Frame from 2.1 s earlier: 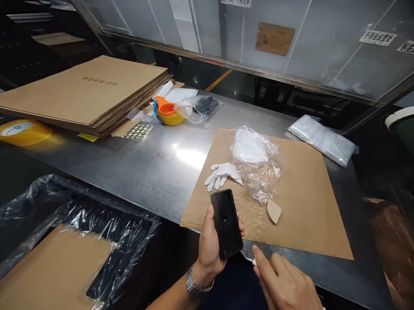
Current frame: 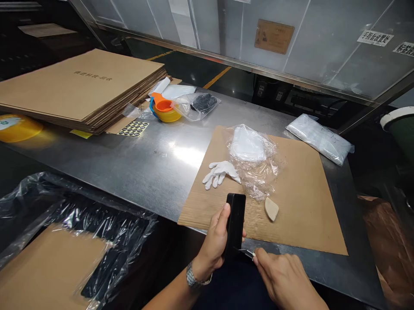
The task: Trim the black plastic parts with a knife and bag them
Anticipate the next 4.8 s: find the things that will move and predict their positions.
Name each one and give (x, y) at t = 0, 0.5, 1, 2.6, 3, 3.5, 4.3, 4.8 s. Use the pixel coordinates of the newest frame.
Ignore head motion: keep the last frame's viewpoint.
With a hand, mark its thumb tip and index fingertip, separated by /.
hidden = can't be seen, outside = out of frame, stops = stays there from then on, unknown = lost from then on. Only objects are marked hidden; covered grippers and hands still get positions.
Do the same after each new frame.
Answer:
black plastic housing: (235, 226) (233, 222) (242, 234) (251, 247) (251, 263) (251, 266) (256, 229) (250, 249)
utility knife: (255, 257) (252, 261) (259, 255) (256, 257) (271, 233) (280, 230) (291, 265) (289, 254)
left hand: (230, 203)/(240, 217) (226, 200)/(242, 214) (238, 210)/(253, 227) (253, 224)/(258, 247) (251, 229)/(266, 256) (253, 233)/(266, 265) (244, 217)/(249, 204) (244, 224)/(259, 227)
right hand: (257, 257)/(262, 269) (250, 257)/(247, 279) (262, 262)/(254, 245) (238, 276)/(243, 251) (256, 239)/(253, 229) (263, 234)/(260, 229) (275, 261)/(277, 241) (270, 240)/(264, 242)

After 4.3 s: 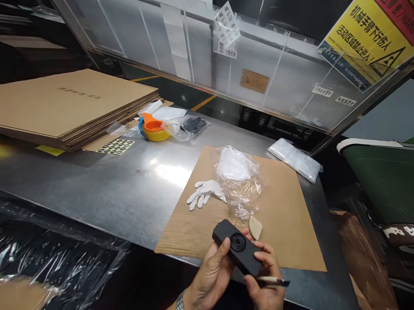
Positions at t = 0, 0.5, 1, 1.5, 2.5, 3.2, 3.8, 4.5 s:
black plastic housing: (239, 248) (232, 270) (234, 272) (236, 274) (238, 279) (238, 283) stops
utility knife: (270, 282) (269, 271) (266, 270) (268, 267) (264, 270) stops
left hand: (227, 236)/(233, 223) (227, 243)/(242, 246) unknown
right hand: (255, 279)/(258, 258) (251, 258)/(246, 262) (244, 256)/(244, 268) (246, 256)/(248, 273) (248, 257)/(246, 243) (245, 270)/(243, 252) (247, 266)/(246, 252) (247, 266)/(247, 253)

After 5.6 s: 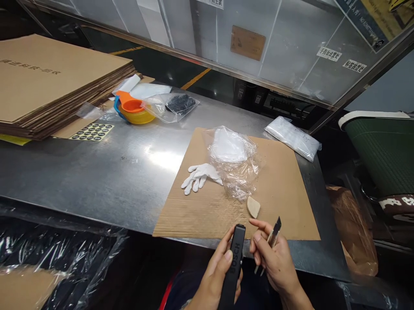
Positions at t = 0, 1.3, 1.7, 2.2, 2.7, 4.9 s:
black plastic housing: (234, 264) (242, 264) (242, 266) (242, 267) stops
utility knife: (269, 245) (270, 258) (272, 265) (273, 274) (274, 274) (273, 256)
left hand: (229, 248)/(234, 227) (237, 256)/(239, 226) (238, 263)/(236, 223) stops
right hand: (254, 233)/(248, 224) (251, 250)/(248, 248) (253, 252)/(250, 247) (253, 257)/(248, 251) (255, 258)/(251, 254) (252, 257)/(247, 240)

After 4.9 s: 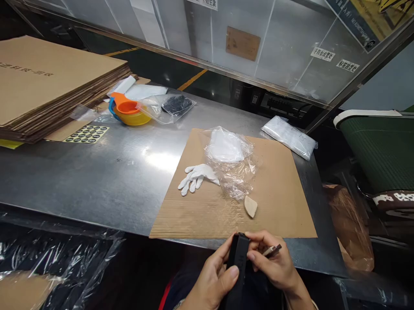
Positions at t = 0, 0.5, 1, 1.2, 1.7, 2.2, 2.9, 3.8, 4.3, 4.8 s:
black plastic housing: (237, 268) (237, 270) (237, 271) (238, 271) (237, 268) (230, 249) (239, 241) (249, 247) (247, 246) (245, 244)
utility knife: (267, 253) (269, 253) (271, 250) (272, 250) (271, 241) (273, 215) (268, 214) stops
right hand: (248, 255)/(243, 238) (248, 256)/(244, 242) (252, 245)/(245, 243) (251, 249)/(245, 244) (253, 236)/(245, 236) (269, 212)/(268, 209) (251, 246)/(248, 233) (266, 237)/(260, 219) (260, 225)/(255, 209) (257, 222)/(253, 208)

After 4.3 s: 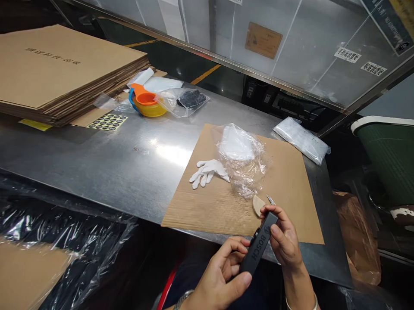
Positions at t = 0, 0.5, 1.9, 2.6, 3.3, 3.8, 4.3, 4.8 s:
black plastic housing: (259, 245) (257, 243) (249, 232) (254, 237) (249, 231) (244, 231) stops
left hand: (249, 277)/(248, 257) (248, 270)/(246, 248) (239, 259)/(247, 245) (239, 262)/(249, 253) (240, 248)/(243, 244) (235, 241)/(238, 245) (231, 233)/(235, 249) (235, 233)/(235, 246)
right hand: (273, 226)/(267, 209) (270, 223)/(265, 208) (256, 208)/(249, 198) (263, 212)/(255, 199) (255, 208)/(252, 197) (248, 206)/(248, 197) (244, 205)/(246, 197) (242, 207)/(244, 198)

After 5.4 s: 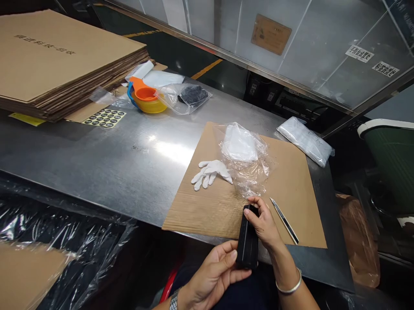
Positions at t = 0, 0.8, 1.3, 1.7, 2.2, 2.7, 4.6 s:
black plastic housing: (248, 238) (247, 239) (248, 240) (248, 242) (248, 242) (248, 236) (250, 215)
left hand: (240, 251)/(246, 248) (239, 252)/(246, 237) (241, 248)/(249, 235) (243, 241)/(240, 259) (238, 240)/(240, 241) (242, 241)/(241, 240) (249, 198)/(255, 195)
right hand: (246, 209)/(249, 201) (249, 212)/(251, 208) (251, 213)/(254, 209) (249, 217)/(249, 213) (249, 210)/(247, 212) (256, 203)/(248, 210) (246, 160)/(246, 156)

